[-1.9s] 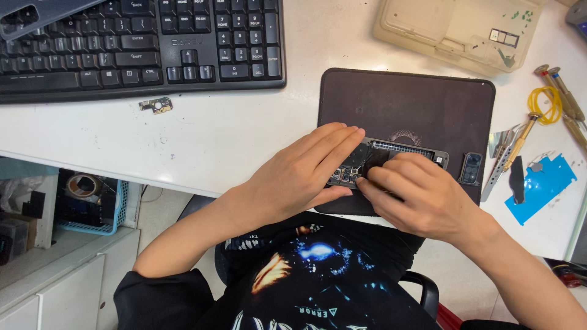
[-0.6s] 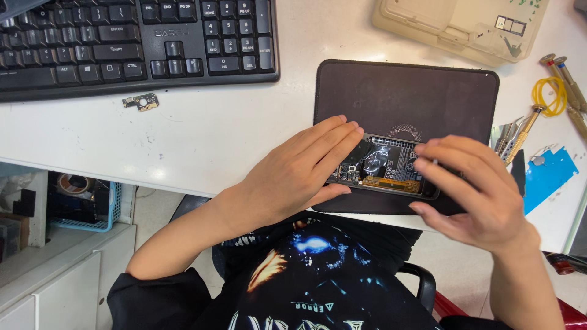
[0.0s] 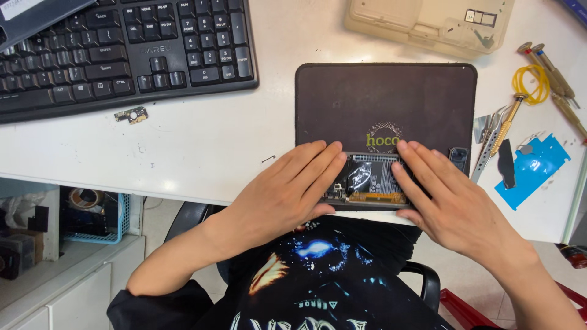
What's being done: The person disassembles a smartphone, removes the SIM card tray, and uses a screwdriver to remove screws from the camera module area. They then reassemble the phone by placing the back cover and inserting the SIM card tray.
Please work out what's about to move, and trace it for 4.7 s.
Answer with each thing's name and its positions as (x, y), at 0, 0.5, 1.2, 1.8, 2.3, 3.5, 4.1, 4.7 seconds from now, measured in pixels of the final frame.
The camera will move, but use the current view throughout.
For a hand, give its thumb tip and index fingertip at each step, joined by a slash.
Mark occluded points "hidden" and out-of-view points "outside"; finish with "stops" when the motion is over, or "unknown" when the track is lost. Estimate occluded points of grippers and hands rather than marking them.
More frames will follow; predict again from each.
smartphone without back cover: (358, 179) (365, 193) (381, 158) (372, 165) (375, 168) (405, 170) (405, 172) (393, 171)
left hand: (329, 217)/(339, 156) (330, 219)/(337, 171) (331, 163)/(342, 141) (343, 175)/(359, 147) (355, 176)/(366, 159) (388, 193)/(394, 167) (401, 180)/(418, 168) (408, 189)/(425, 173)
right hand: (398, 215)/(397, 163) (399, 229)/(401, 168) (436, 167)/(427, 149) (403, 174)/(402, 158) (391, 176)/(390, 161) (436, 181)/(442, 169) (430, 183)/(443, 170) (426, 180)/(436, 179)

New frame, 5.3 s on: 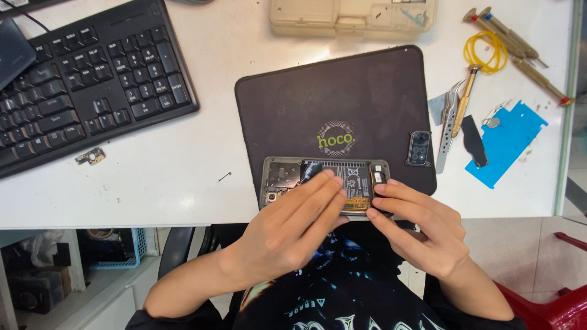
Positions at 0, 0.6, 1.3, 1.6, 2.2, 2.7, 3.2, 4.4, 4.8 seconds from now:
smartphone without back cover: (327, 186) (333, 177) (334, 179) (335, 178) (336, 178) (334, 179) (333, 179) (322, 177) (320, 181)
left hand: (343, 218)/(342, 189) (342, 209)/(341, 150) (345, 213)/(344, 150) (346, 210)/(343, 147) (341, 213)/(347, 150) (341, 215)/(347, 151) (343, 211)/(349, 151) (293, 222)/(284, 130) (288, 222)/(287, 142)
right hand: (369, 207)/(370, 208) (361, 206)/(366, 152) (369, 215)/(373, 147) (368, 211)/(375, 143) (374, 209)/(384, 155) (373, 209)/(377, 160) (363, 209)/(360, 149) (343, 207)/(330, 146) (350, 209)/(341, 152)

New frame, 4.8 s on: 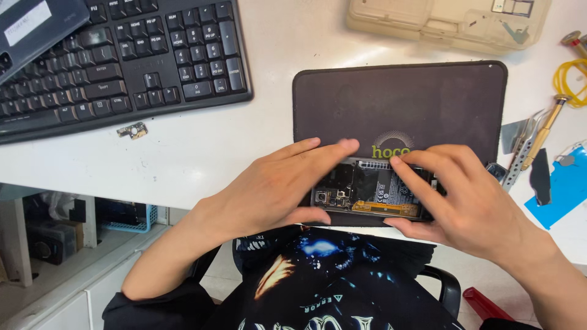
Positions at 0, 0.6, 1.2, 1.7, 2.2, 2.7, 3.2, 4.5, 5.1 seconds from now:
smartphone without back cover: (369, 188) (391, 197) (458, 230) (474, 237) (475, 234) (432, 221) (414, 201) (400, 186) (417, 207)
left hand: (330, 226)/(346, 144) (344, 191)/(357, 174) (449, 278)/(478, 236) (453, 275)/(478, 262) (447, 253)/(479, 230) (429, 265)/(473, 244) (405, 221)/(417, 198) (368, 205)/(376, 185) (368, 218)/(379, 205)
right hand: (391, 220)/(395, 161) (431, 223)/(432, 185) (487, 243)/(512, 233) (502, 260)/(537, 253) (538, 248)/(543, 253) (464, 267)/(504, 256) (468, 215)/(491, 216) (440, 197)/(428, 191) (463, 204)/(478, 199)

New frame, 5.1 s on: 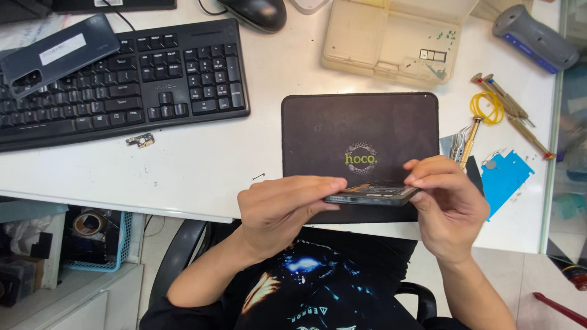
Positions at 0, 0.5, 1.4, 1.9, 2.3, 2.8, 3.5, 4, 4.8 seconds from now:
smartphone without back cover: (371, 192) (376, 193) (372, 185) (357, 171) (348, 173) (343, 174) (345, 180) (345, 182) (344, 165)
left hand: (334, 202)/(339, 185) (345, 214)/(362, 204) (357, 199)/(362, 177) (308, 166)/(314, 148) (308, 167)/(315, 153) (311, 176)/(316, 160) (323, 183)/(322, 170) (321, 191)/(318, 166) (320, 158)/(319, 145)
right hand: (408, 192)/(417, 186) (400, 221)/(414, 208) (391, 203)/(406, 185) (405, 169)/(410, 161) (364, 199)/(371, 161) (364, 189)/(366, 165) (363, 193)/(363, 178) (364, 194)/(366, 181) (368, 184)/(374, 146)

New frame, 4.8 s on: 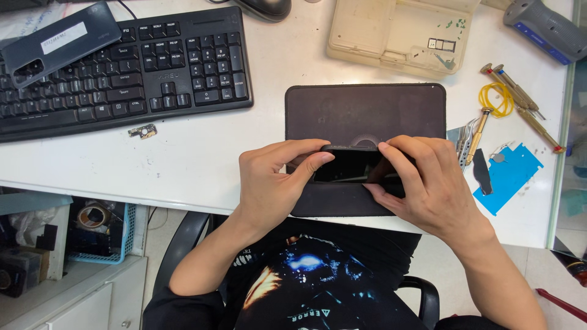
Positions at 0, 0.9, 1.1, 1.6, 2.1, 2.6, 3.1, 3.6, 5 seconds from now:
smartphone without back cover: (350, 165) (370, 189) (358, 186) (352, 185) (353, 186) (347, 171) (325, 172) (343, 171) (330, 170)
SIM card tray: (441, 45) (441, 45) (441, 45) (441, 45) (441, 45) (441, 45) (441, 45) (445, 53) (408, 158)
left hand: (327, 157)/(326, 144) (292, 217)/(344, 165) (299, 203)/(355, 170) (293, 199)/(353, 178) (328, 201)/(344, 204) (354, 185)/(381, 144) (300, 128)/(365, 148) (347, 203)/(338, 147) (334, 198)/(347, 152)
right hand: (373, 185)/(381, 147) (358, 213)/(404, 167) (347, 212)/(391, 167) (342, 212)/(385, 167) (341, 215)/(388, 169) (336, 216)/(366, 154) (465, 41)/(465, 30) (454, 56)/(456, 50) (453, 50)/(456, 45)

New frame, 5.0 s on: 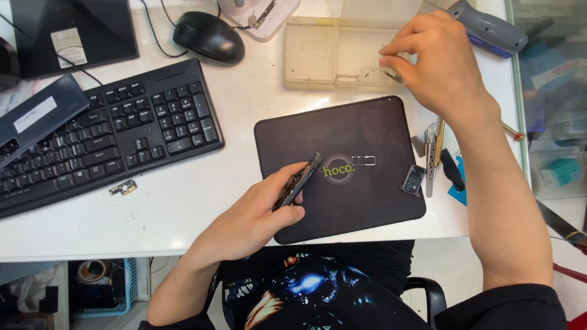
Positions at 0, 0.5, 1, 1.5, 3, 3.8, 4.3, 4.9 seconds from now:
SIM card tray: (364, 160) (364, 160) (364, 160) (364, 160) (357, 163) (359, 163) (356, 163) (324, 176)
left hand: (302, 211)/(310, 166) (299, 209)/(310, 168) (299, 208)/(308, 166) (297, 206)/(307, 165) (302, 209)/(305, 167) (303, 210)/(306, 167) (306, 213)/(302, 171) (304, 211)/(299, 188)
right hand: (387, 58)/(388, 53) (379, 58)/(381, 53) (376, 60)/(380, 56) (352, 154)/(356, 152) (358, 169)/(356, 161) (362, 178)/(353, 167) (355, 169)/(353, 155) (344, 176)/(336, 169)

